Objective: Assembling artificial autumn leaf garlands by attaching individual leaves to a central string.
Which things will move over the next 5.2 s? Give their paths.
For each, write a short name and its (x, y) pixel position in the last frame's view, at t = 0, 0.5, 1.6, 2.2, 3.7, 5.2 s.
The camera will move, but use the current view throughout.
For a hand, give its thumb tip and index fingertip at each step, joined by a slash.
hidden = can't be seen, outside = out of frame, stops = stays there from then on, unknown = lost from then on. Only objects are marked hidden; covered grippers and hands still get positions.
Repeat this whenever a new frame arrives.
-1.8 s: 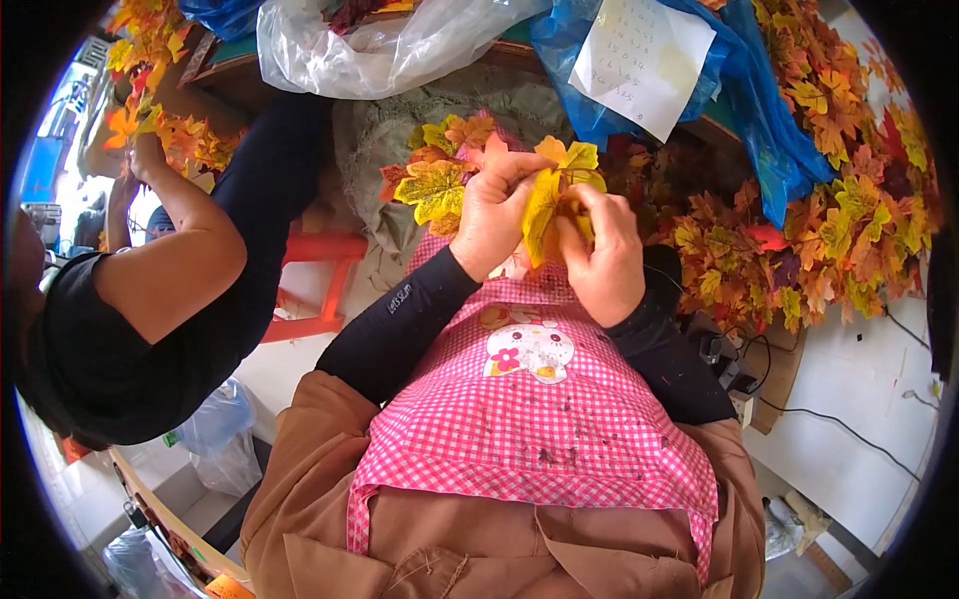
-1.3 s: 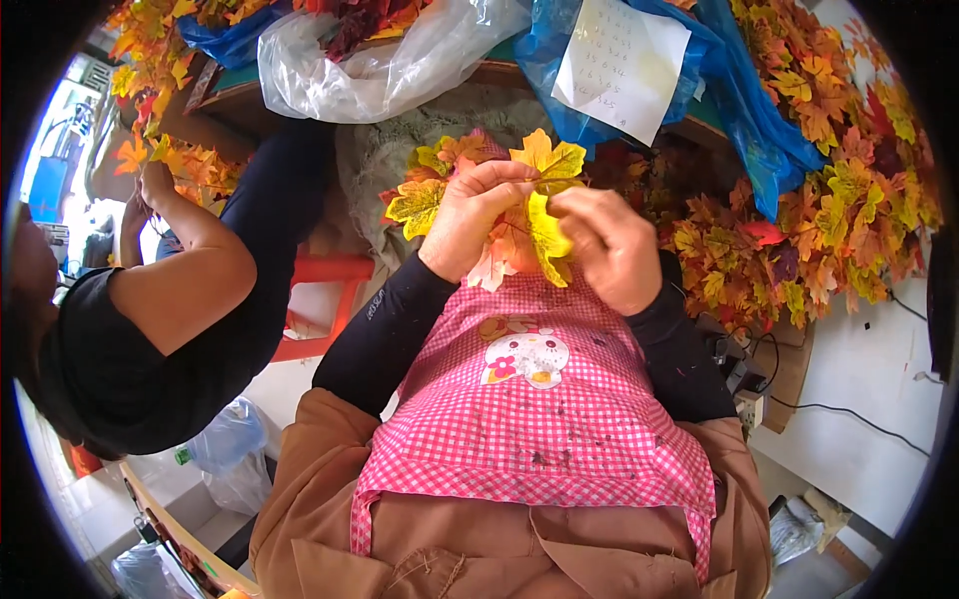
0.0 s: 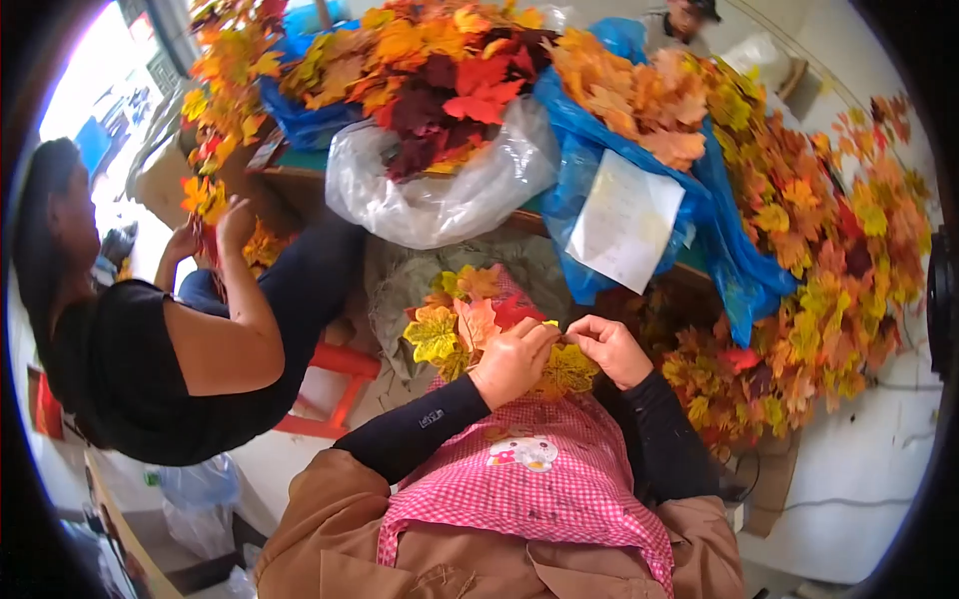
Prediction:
orange-yellow leaf sprig: hidden hidden (426, 66) (441, 183) (596, 385) (605, 369)
orange-yellow red-tipped leaf cluster: hidden hidden (379, 43) (386, 161) (413, 166) (413, 166)
left hand: (546, 342)/(553, 329) (532, 363)/(532, 358) (524, 370)/(529, 361) (529, 368)/(532, 360) (550, 349)/(551, 340) (566, 331)/(566, 324)
right hand: (571, 336)/(566, 338) (474, 177)/(477, 175) (464, 78)/(447, 65) (432, 167)/(433, 155) (592, 343)/(595, 335) (597, 318)/(592, 314)

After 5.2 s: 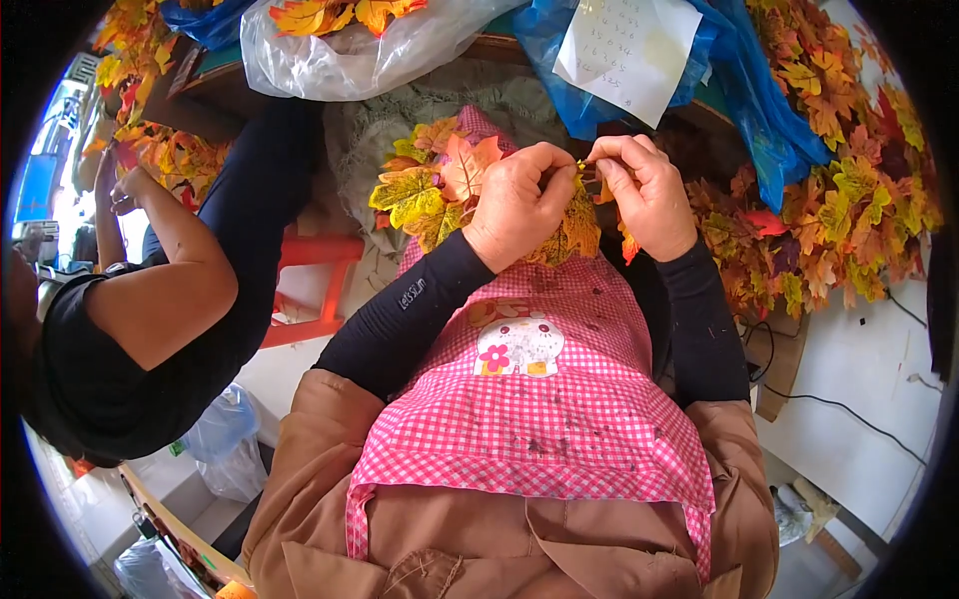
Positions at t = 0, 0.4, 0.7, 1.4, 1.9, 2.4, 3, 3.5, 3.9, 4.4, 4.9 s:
orange-yellow leaf sprig: (622, 225) (624, 219) (624, 222) (641, 245) (614, 256) (577, 241) (545, 233) (554, 257) (550, 269) (546, 263) (556, 275)
peach maple leaf sprig: hidden hidden hidden hidden hidden hidden hidden hidden outside hidden (553, 152)
left hand: (568, 174)/(567, 167) (569, 175)/(569, 169) (570, 177)/(569, 171) (570, 194)/(570, 184) (553, 181)/(565, 155) (545, 193)/(559, 156) (558, 185)/(558, 183) (559, 195)/(559, 186) (552, 215)/(552, 207) (546, 220)/(545, 210) (557, 220)/(564, 206)
right hand: (608, 159)/(600, 153) (605, 160)/(596, 158) (606, 161)/(597, 159) (596, 186)/(589, 177) (579, 189)/(567, 173) (613, 183)/(601, 166) (596, 190)/(590, 177) (626, 156)/(624, 152) outside unknown

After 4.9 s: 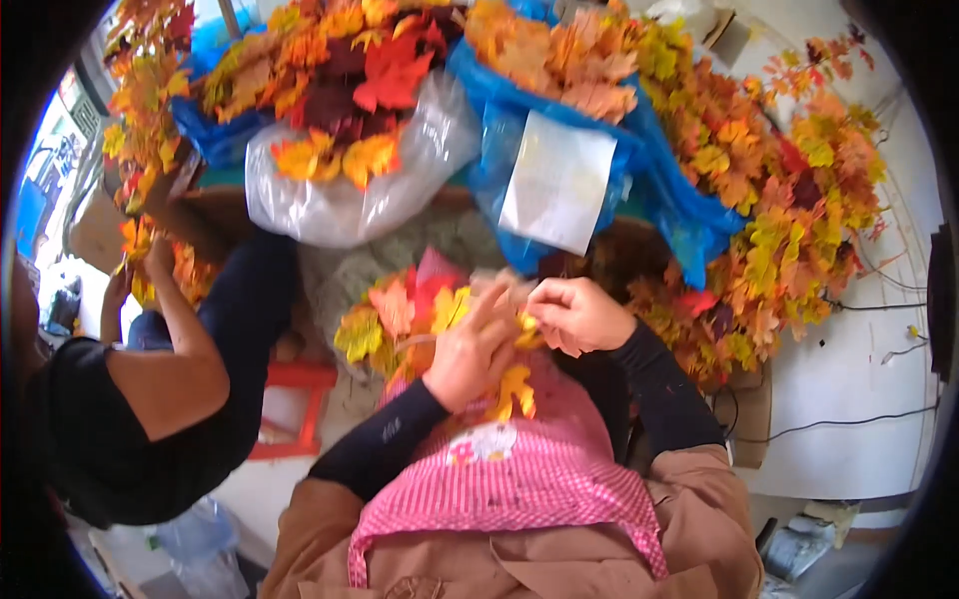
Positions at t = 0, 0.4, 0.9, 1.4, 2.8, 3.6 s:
orange-yellow leaf sprig: (515, 386) (520, 404) (518, 399) (519, 370) (522, 379) (490, 394)
peach maple leaf sprig: (502, 288) (546, 365) (551, 339) (561, 325) (550, 342) (526, 354)
left hand: (511, 342)/(515, 330) (522, 361)/(527, 345) (524, 347)/(525, 333) (524, 315)/(525, 306) (520, 326)/(520, 321) (513, 331)/(516, 327)
right hand: (535, 307)/(533, 315) (545, 326)/(539, 323) (566, 298)/(553, 296) (555, 298)/(548, 292) (542, 315)/(536, 311) (547, 332)/(541, 324)

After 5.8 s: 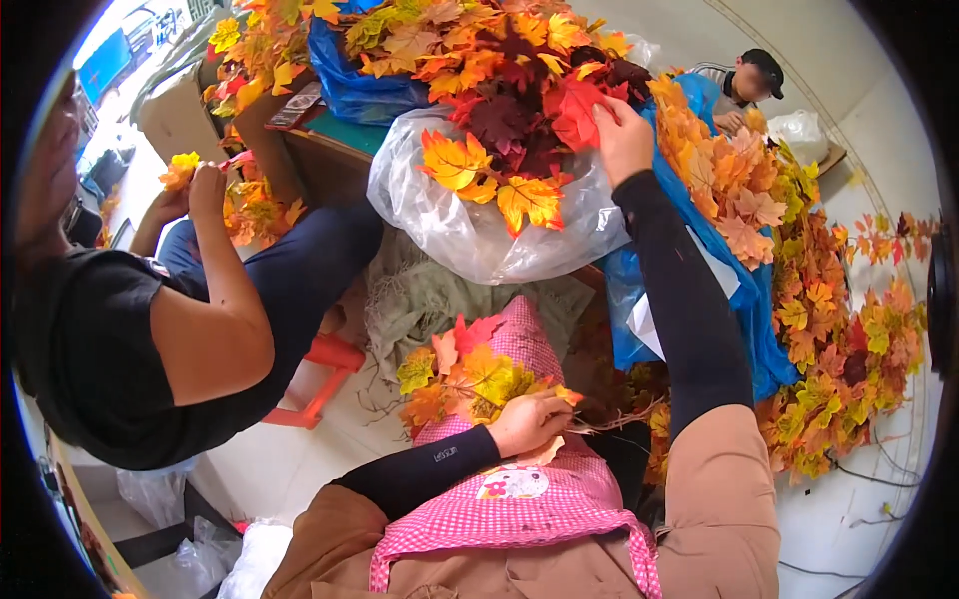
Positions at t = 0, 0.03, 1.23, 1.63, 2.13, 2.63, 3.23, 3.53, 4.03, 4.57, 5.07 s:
autumn leaf garland: (472, 382) (473, 380) (480, 377) (510, 386) (509, 395) (510, 399) (520, 395) stops
peach maple leaf sprig: (542, 449) (543, 449) (513, 373) (541, 400) (573, 431) (556, 456) (583, 452) stops
red and burgundy leaf sprig: (577, 112) (582, 115) (572, 322) (598, 342) (634, 436) (651, 445) hidden hidden hidden hidden hidden
left hand: (566, 422)/(568, 413) (567, 420)/(569, 411) (550, 330)/(553, 330) (561, 343)/(563, 342) (580, 414)/(582, 412) (597, 420)/(600, 413) (618, 405)/(620, 399) (619, 405)/(620, 399) (617, 406)/(617, 401) stops
right hand: (596, 106)/(599, 96) (602, 116)/(602, 106) (613, 212)/(606, 201) (591, 296)/(600, 292) (610, 396)/(617, 383) (639, 406)/(641, 396) (651, 404)/(649, 398) (649, 402)/(648, 396) (642, 406)/(641, 399) (636, 406)/(635, 396) (629, 406)/(628, 397)

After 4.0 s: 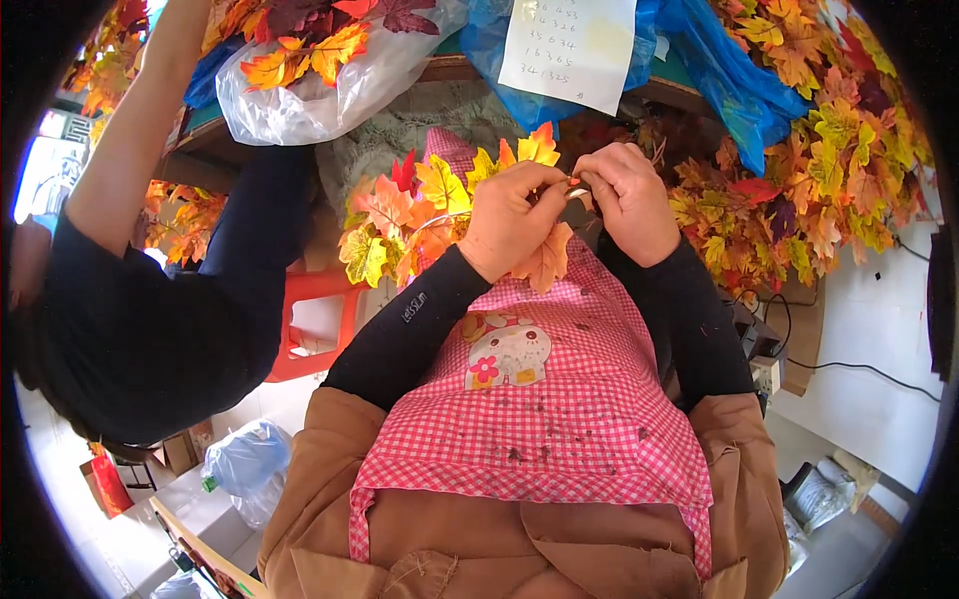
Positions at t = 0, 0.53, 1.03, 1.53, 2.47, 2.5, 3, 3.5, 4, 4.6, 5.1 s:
autumn leaf garland: (427, 217) (427, 215) (430, 214) (430, 217) (431, 198) (431, 196) (430, 215) (407, 194) (393, 206) (426, 212) (428, 212)
peach maple leaf sprig: (545, 258) (541, 259) (542, 260) (539, 263) (537, 144) (537, 142) (491, 138) (442, 137) (393, 139) hidden hidden
red and burgundy leaf sprig: hidden hidden hidden hidden (541, 225) (541, 227) (551, 235) (500, 224) (400, 242) (489, 258) (507, 254)
left hand: (560, 188)/(559, 182) (551, 188)/(553, 181) (553, 189)/(552, 184) (548, 188)/(547, 181) (538, 186)/(534, 174) (541, 183)/(536, 171) (570, 183)/(572, 196) (489, 175)/(488, 169) (384, 168)/(395, 160) (506, 215)/(508, 209) (511, 213)/(513, 204)
right hand: (594, 177)/(588, 168) (585, 178)/(576, 167) (580, 183)/(572, 172) (569, 181)/(563, 171) (591, 178)/(590, 169) (592, 176)/(592, 167) (598, 186)/(593, 176) (588, 259)/(583, 258) (629, 182)/(636, 176) (691, 155)/(683, 150) outside

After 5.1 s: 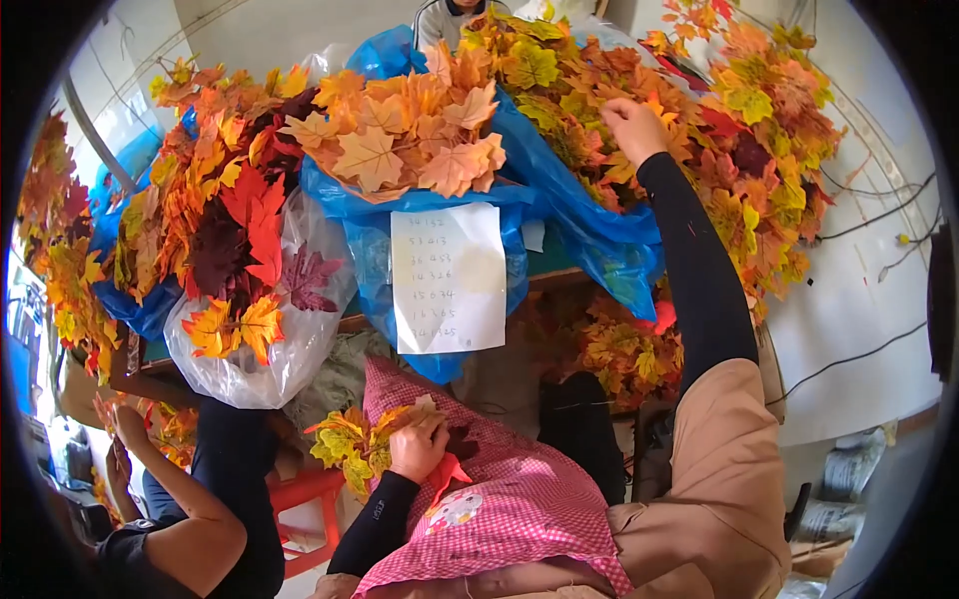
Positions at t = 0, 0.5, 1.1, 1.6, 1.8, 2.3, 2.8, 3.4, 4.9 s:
autumn leaf garland: (375, 442) (369, 436) (373, 440) (367, 437) (373, 441) (376, 444) (384, 464) (371, 466) (369, 464)
red and burgundy leaf sprig: (451, 461) (452, 456) (452, 460) (449, 456) (453, 456) hidden hidden (471, 479) (475, 488)
yellow-green leaf sprig: hidden (587, 27) (639, 168) (612, 161) (615, 167) (558, 315) (525, 454) (516, 432) (512, 437)
left hand: (444, 426)/(444, 417) (448, 421)/(448, 414) (446, 423)/(446, 415) (443, 419)/(443, 414) (449, 424)/(446, 417) (475, 439)/(476, 428) (502, 460)/(507, 451) (466, 420)/(464, 410) (472, 425)/(470, 420)
right hand: (600, 111)/(597, 111) (597, 47)/(607, 51) (649, 196)/(663, 192) (630, 164)/(632, 157) (626, 168)/(628, 165) (587, 336)/(591, 331) (518, 421)/(513, 418) (504, 403)/(496, 398) (491, 406)/(488, 399)

